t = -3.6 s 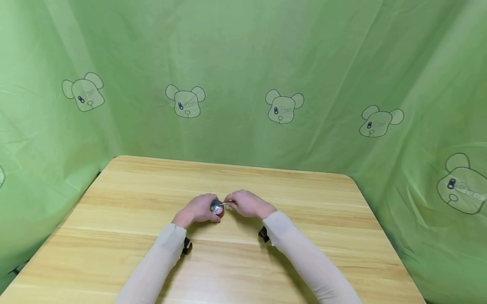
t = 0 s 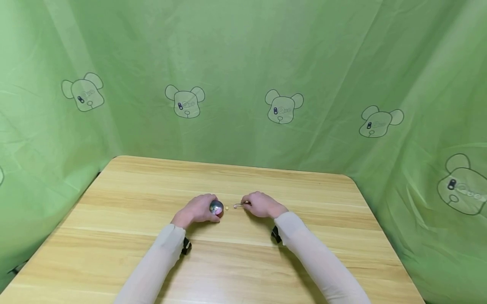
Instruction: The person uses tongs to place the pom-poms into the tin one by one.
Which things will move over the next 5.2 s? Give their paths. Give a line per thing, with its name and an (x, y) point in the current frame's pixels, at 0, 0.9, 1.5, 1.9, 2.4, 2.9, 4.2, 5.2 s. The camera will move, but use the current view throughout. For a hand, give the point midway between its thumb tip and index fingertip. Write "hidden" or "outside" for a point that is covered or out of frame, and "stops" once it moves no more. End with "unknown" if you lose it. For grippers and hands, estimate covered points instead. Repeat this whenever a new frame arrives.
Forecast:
small metal tongs: (243, 204) (254, 203) (265, 214) (264, 215) (263, 215) (258, 210) (229, 205) (235, 202)
pale pink pom-pom: (235, 207) (255, 218) (255, 218) (255, 218) (254, 217) (249, 211) (219, 208) hidden
right hand: (254, 204) (265, 204) (276, 214) (276, 215) (275, 216) (270, 210) (241, 204) (248, 202)

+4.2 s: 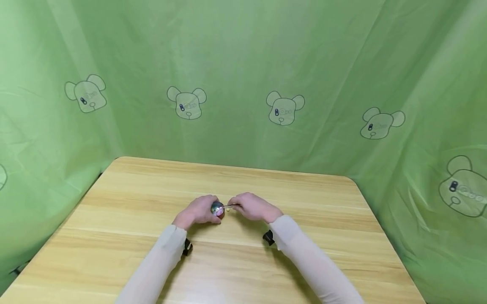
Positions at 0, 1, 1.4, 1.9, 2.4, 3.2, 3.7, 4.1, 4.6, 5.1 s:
small metal tongs: (230, 206) (236, 203) (237, 206) (237, 206) (237, 207) (238, 206) (237, 206) (237, 206) (237, 205) (241, 202)
right hand: (242, 205) (249, 203) (249, 205) (248, 206) (247, 207) (248, 207) (248, 206) (247, 206) (248, 206) (253, 202)

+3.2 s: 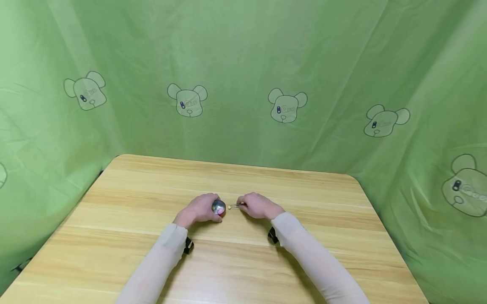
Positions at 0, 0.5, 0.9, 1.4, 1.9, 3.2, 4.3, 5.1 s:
small metal tongs: (239, 205) (239, 205) (238, 205) (238, 204) (243, 200) (229, 204) (231, 201) (254, 197)
right hand: (250, 206) (249, 204) (249, 205) (249, 205) (254, 200) (242, 204) (244, 200) (267, 199)

